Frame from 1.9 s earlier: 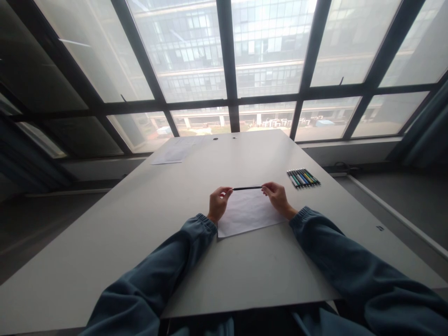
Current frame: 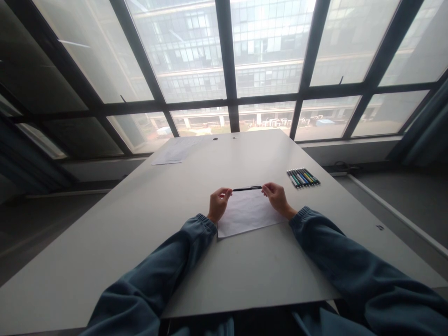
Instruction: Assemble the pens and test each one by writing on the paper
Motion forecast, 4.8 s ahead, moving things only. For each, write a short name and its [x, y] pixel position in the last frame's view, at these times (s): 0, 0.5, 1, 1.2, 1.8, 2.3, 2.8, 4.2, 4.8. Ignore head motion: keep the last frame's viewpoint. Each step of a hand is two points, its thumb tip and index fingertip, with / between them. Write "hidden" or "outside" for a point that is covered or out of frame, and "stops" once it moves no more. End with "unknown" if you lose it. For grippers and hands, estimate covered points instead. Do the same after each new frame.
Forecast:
left hand: [231, 190]/[233, 193] [231, 189]/[233, 193] [231, 189]/[233, 193] [231, 189]/[233, 193] [232, 189]/[233, 195] [231, 189]/[232, 197] [231, 189]/[232, 199] [231, 189]/[231, 204] [234, 190]/[234, 195]
right hand: [262, 186]/[262, 190] [262, 186]/[262, 190] [262, 187]/[262, 192] [263, 187]/[264, 194] [263, 187]/[265, 195] [264, 187]/[264, 195] [263, 187]/[265, 196] [263, 187]/[267, 198] [263, 187]/[264, 193]

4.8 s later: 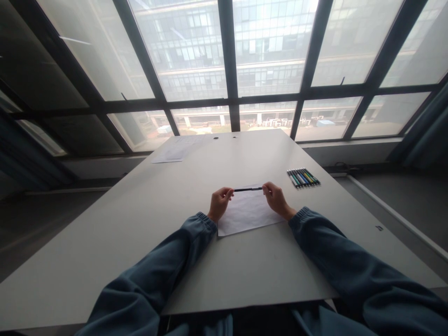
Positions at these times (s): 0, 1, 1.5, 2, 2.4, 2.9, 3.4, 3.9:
left hand: [234, 190]/[234, 194] [235, 193]/[234, 195] [234, 192]/[231, 201] [232, 191]/[232, 202] [235, 192]/[235, 189] [234, 191]/[234, 195] [236, 193]/[234, 186] [235, 192]/[234, 191]

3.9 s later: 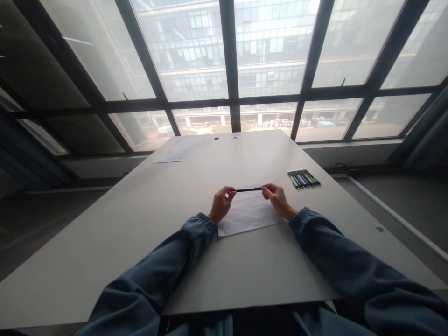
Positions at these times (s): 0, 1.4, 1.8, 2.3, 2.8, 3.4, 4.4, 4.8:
left hand: [236, 192]/[235, 191] [232, 190]/[234, 204] [233, 190]/[237, 191] [238, 195]/[237, 194] [236, 192]/[236, 198] [238, 196]/[241, 195] stops

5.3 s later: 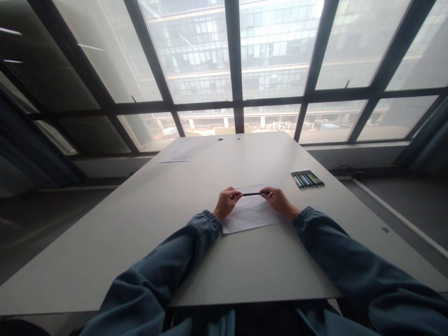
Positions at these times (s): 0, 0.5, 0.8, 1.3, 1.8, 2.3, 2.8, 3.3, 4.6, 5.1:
black pen barrel: [255, 193] [262, 187] [262, 187] [258, 196] stops
thin ink refill: hidden [243, 188] [233, 183] [246, 200] [247, 201] [251, 198] [251, 199] [255, 197] [257, 196] [257, 201]
small pen tip cone: [241, 195] [234, 189] [226, 188] [239, 198] [240, 199] [243, 197] [244, 198] [242, 191] [240, 197] [240, 202]
left hand: [243, 195]/[243, 196] [235, 189]/[236, 192] [229, 185]/[230, 187] [242, 199]/[242, 202] [242, 201]/[243, 202] [244, 198]/[244, 197] [245, 199]/[246, 199] [240, 193]/[243, 192] [241, 198]/[242, 200] [241, 203]/[242, 204]
right hand: [261, 194]/[259, 193] [268, 188]/[266, 186] [268, 188]/[266, 187] [264, 196]/[262, 195] [263, 192]/[261, 191] [257, 199]/[257, 202] [256, 201]/[255, 202] [261, 195]/[261, 198] [265, 195]/[264, 197] [265, 200]/[264, 203]

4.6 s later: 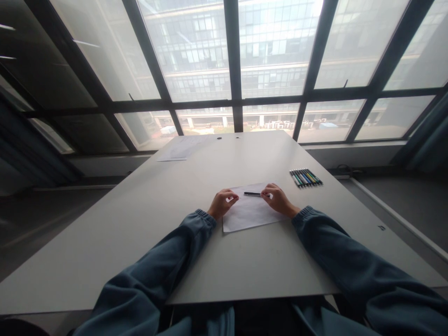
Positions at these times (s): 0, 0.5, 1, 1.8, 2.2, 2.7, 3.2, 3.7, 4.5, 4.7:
right hand: [263, 194]/[262, 197] [263, 200]/[262, 202] [261, 200]/[261, 202] [262, 200]/[261, 203] [262, 199]/[261, 203] [261, 196]/[261, 199] [260, 196]/[259, 200] [259, 195]/[256, 197] [256, 198]/[252, 199] [252, 200]/[248, 199]

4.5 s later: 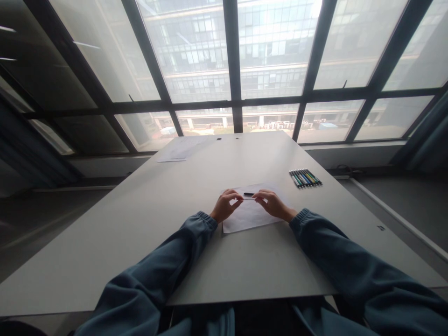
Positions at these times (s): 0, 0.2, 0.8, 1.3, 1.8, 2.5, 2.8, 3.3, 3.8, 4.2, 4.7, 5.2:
small pen tip cone: hidden hidden hidden hidden hidden [235, 191] [238, 192] [239, 193] [242, 196] stops
left hand: [243, 200]/[243, 201] [243, 200]/[243, 202] [244, 201]/[245, 201] [235, 197]/[231, 196] [232, 195]/[234, 194] [235, 188]/[235, 192] [240, 194]/[238, 190] [239, 193]/[240, 192] [244, 198]/[243, 195] stops

